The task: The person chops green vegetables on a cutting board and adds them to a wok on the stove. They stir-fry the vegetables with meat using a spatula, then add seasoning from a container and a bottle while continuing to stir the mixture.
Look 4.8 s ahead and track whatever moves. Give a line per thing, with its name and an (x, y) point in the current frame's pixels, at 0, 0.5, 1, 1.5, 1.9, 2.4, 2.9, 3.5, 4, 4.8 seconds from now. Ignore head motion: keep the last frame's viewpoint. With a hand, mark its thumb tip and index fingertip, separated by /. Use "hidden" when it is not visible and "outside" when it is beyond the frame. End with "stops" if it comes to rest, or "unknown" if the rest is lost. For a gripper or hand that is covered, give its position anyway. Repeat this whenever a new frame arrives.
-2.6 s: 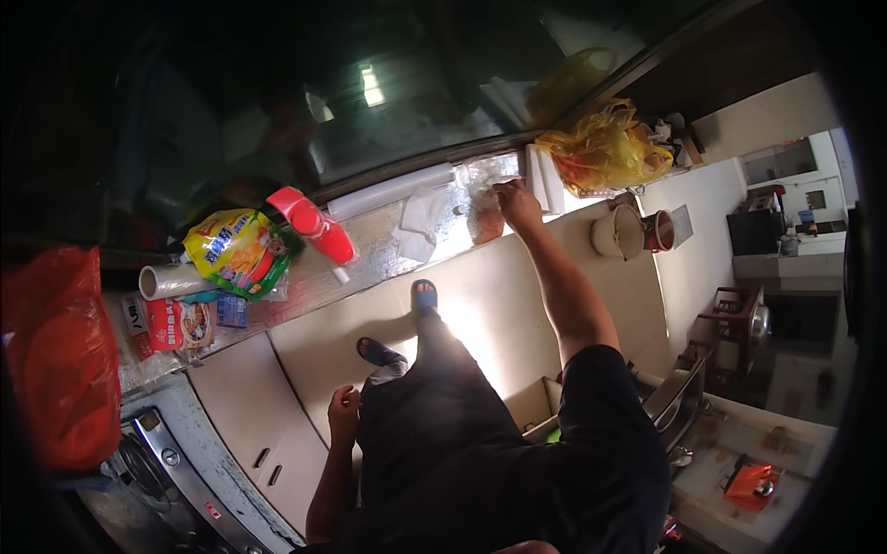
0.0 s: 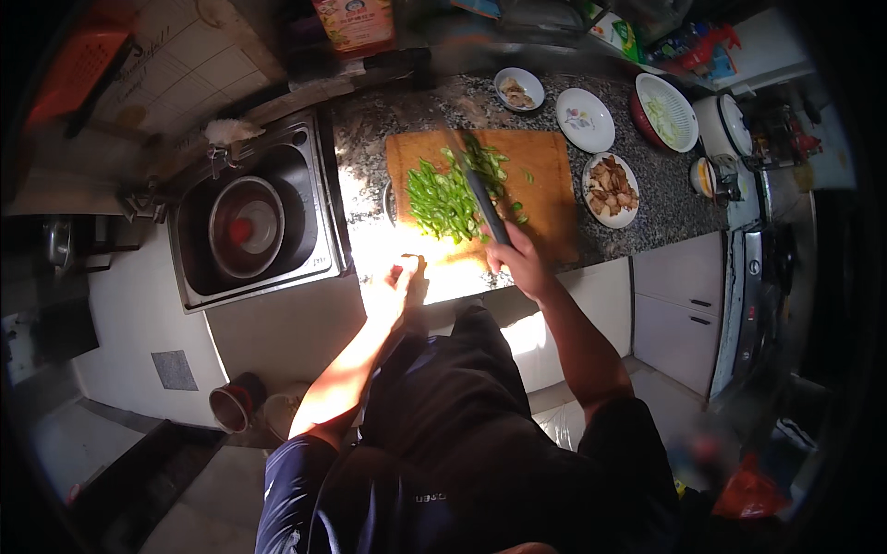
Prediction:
cleaver with dark handle: (473, 180) (443, 269) (449, 268) stops
right hand: (491, 253)/(487, 235) (468, 302)/(468, 279) (471, 297)/(473, 279) (470, 305)/(471, 288) (470, 309)/(471, 291) (469, 306)/(471, 289) (471, 311)/(473, 293) (469, 306)/(470, 288) (471, 310)/(473, 293) (471, 301)/(475, 283)

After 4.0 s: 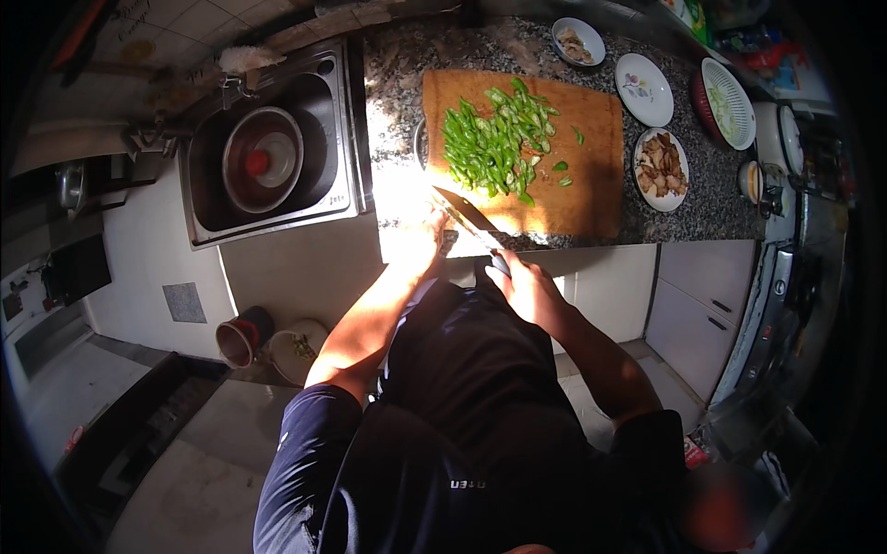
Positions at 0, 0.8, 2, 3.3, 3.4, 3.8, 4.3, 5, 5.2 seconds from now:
cleaver with dark handle: (477, 233) (478, 229) (497, 230) (573, 186) stops
left hand: (443, 221)/(445, 217) (447, 223)/(446, 215) (438, 192)/(450, 189) (412, 229)/(421, 235) (412, 228)/(423, 233) (413, 225)/(423, 229) (414, 220)/(423, 223) (402, 216)/(412, 216) (400, 225)/(411, 224)
right hand: (498, 272)/(501, 252) (498, 261)/(504, 241) (524, 259)/(514, 287) (460, 209)/(467, 187) (458, 209)/(466, 186) (456, 206)/(460, 187) (466, 207)/(466, 195) (455, 198)/(451, 187) (437, 199)/(442, 189)

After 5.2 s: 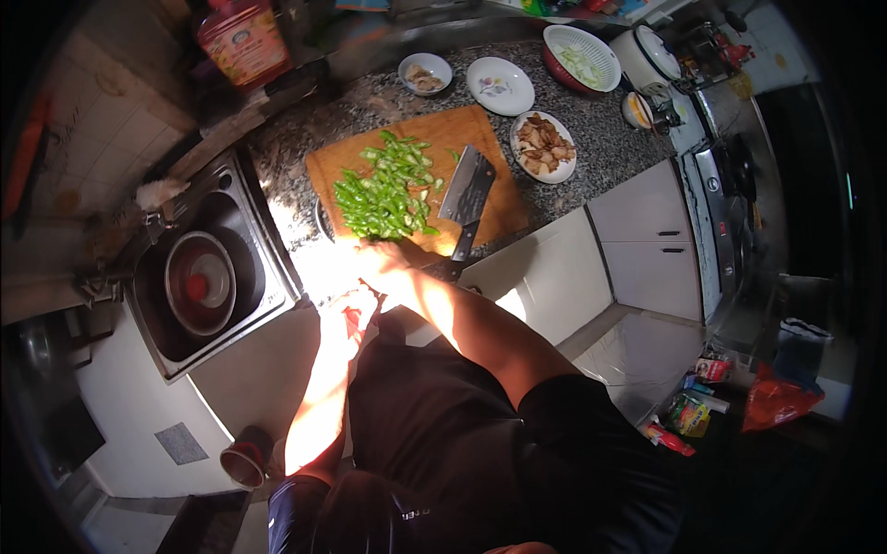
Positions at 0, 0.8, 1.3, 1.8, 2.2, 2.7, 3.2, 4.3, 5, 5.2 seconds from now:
garlic pieces: hidden (634, 254) (741, 166) (756, 180) stops
white plate with dark branch pattern: (543, 147) (543, 147) (543, 147) (543, 147) (543, 147) (543, 147) (543, 147) (546, 156) (721, 131) (736, 142)
pile of browned pork slices: (543, 144) (543, 144) (543, 144) (543, 144) (543, 144) (543, 144) (543, 144) (558, 154) (758, 158) (779, 176)
metal spatula with yellow handle: hidden (757, 205) (757, 205) (757, 205) (752, 198) (761, 208) (746, 180) (758, 212) (766, 212) (772, 214)
left hand: (331, 297)/(340, 293) (637, 241)/(642, 244) (744, 155)/(744, 161) (764, 142)/(750, 141) (681, 187)/(678, 190) (548, 260)/(541, 263) (525, 286)/(516, 287) (534, 190)/(522, 178) (723, 133)/(717, 126) (735, 137)/(732, 133)
right hand: (357, 263)/(359, 253) (662, 294)/(664, 292) (716, 270)/(716, 270) (737, 262)/(737, 261) (748, 215)/(749, 210) (763, 229)/(764, 222) (749, 200)/(749, 194) (758, 226)/(757, 221) (763, 234)/(762, 229) (767, 234)/(768, 230)

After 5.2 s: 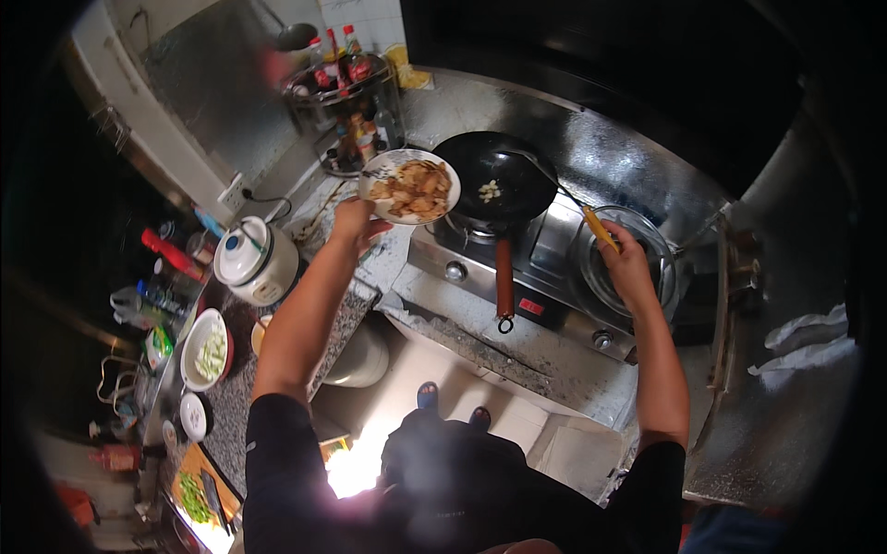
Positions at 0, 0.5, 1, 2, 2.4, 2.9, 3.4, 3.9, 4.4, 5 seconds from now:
white plate with dark branch pattern: (410, 187) (466, 163) (465, 144) (430, 167) (447, 168) (426, 159) (373, 210) (254, 364) (223, 435) (237, 431)
pile of browned pork slices: (413, 188) (473, 173) (491, 175) (491, 175) hidden hidden hidden hidden hidden hidden
metal spatula with yellow handle: (571, 197) (532, 197) (530, 200) (556, 203) (526, 193) (539, 178) (554, 206) (557, 202) (574, 203) (533, 210)
left hand: (371, 206)/(377, 198) (448, 160)/(442, 162) (442, 134)/(440, 133) (402, 170)/(402, 168) (424, 164)/(418, 163) (395, 170)/(396, 164) (350, 243)/(354, 236) (278, 380)/(278, 371) (259, 447)/(257, 439) (258, 454)/(256, 454)
right hand: (599, 240)/(600, 222) (566, 249)/(565, 228) (570, 253)/(564, 231) (583, 230)/(581, 213) (573, 244)/(568, 222) (556, 208)/(556, 194) (605, 222)/(597, 207) (590, 222)/(586, 206) (592, 218)/(591, 206) (561, 232)/(562, 218)

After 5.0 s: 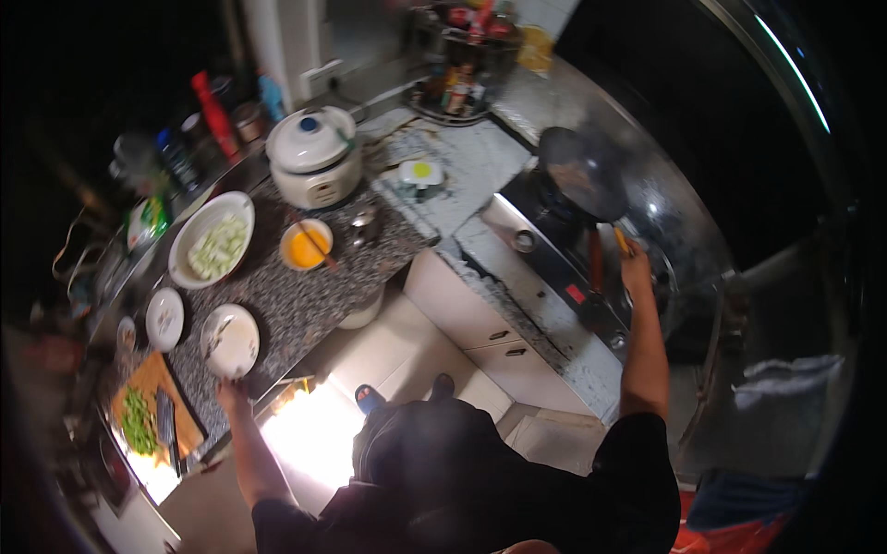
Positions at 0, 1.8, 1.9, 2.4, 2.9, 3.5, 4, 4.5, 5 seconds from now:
left hand: (230, 374)/(227, 373) outside (270, 553)/outside (224, 545)/(224, 543) (221, 539)/(224, 538) (229, 540)/(232, 540) (234, 541)/(237, 540) (238, 536)/(241, 536) (229, 535)/(232, 535)
right hand: (628, 252)/(630, 242) (146, 330)/(147, 320) (140, 326)/(144, 323) (132, 320)/(135, 319) (145, 334)/(140, 314) (144, 328)/(141, 311) (132, 315)/(134, 305) (132, 314)/(134, 301) (139, 320)/(140, 304)

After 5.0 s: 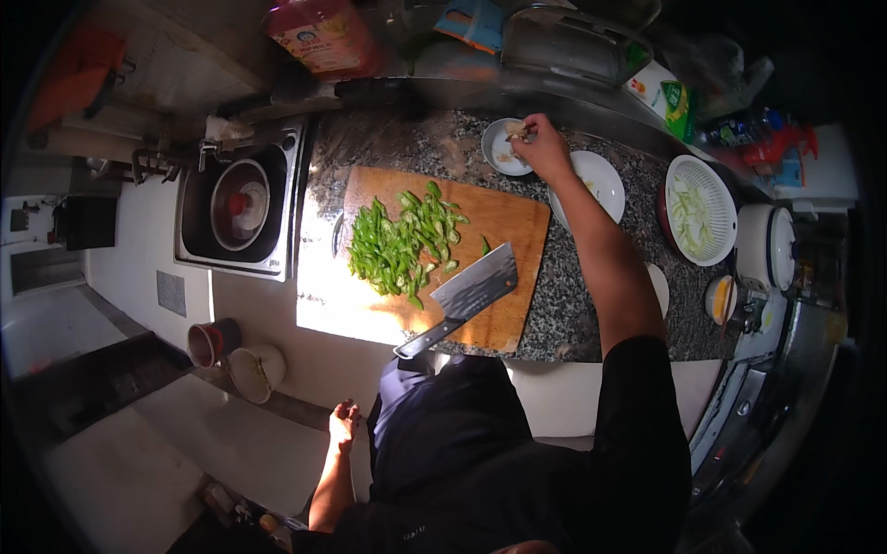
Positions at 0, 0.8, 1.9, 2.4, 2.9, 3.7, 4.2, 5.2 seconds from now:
metal spatula with yellow handle: hidden hidden hidden (772, 468) (768, 464) (770, 467) (772, 458) (755, 454)
small bunch of pale meat slices: (517, 136) (633, 257) (778, 422) hidden hidden hidden hidden hidden
left hand: (356, 406)/(351, 400) (367, 383)/(365, 375) (636, 378)/(637, 368) (690, 417)/(689, 409) (732, 463)/(729, 461) (742, 450)/(739, 449) (738, 453)/(737, 447) (657, 421)/(649, 414)
right hand: (513, 141)/(526, 124) (656, 273)/(652, 261) (778, 433)/(787, 431) (756, 488)/(761, 480) (764, 477)/(764, 472) (761, 491)/(763, 487) (767, 468)/(762, 473) (742, 468)/(751, 463)

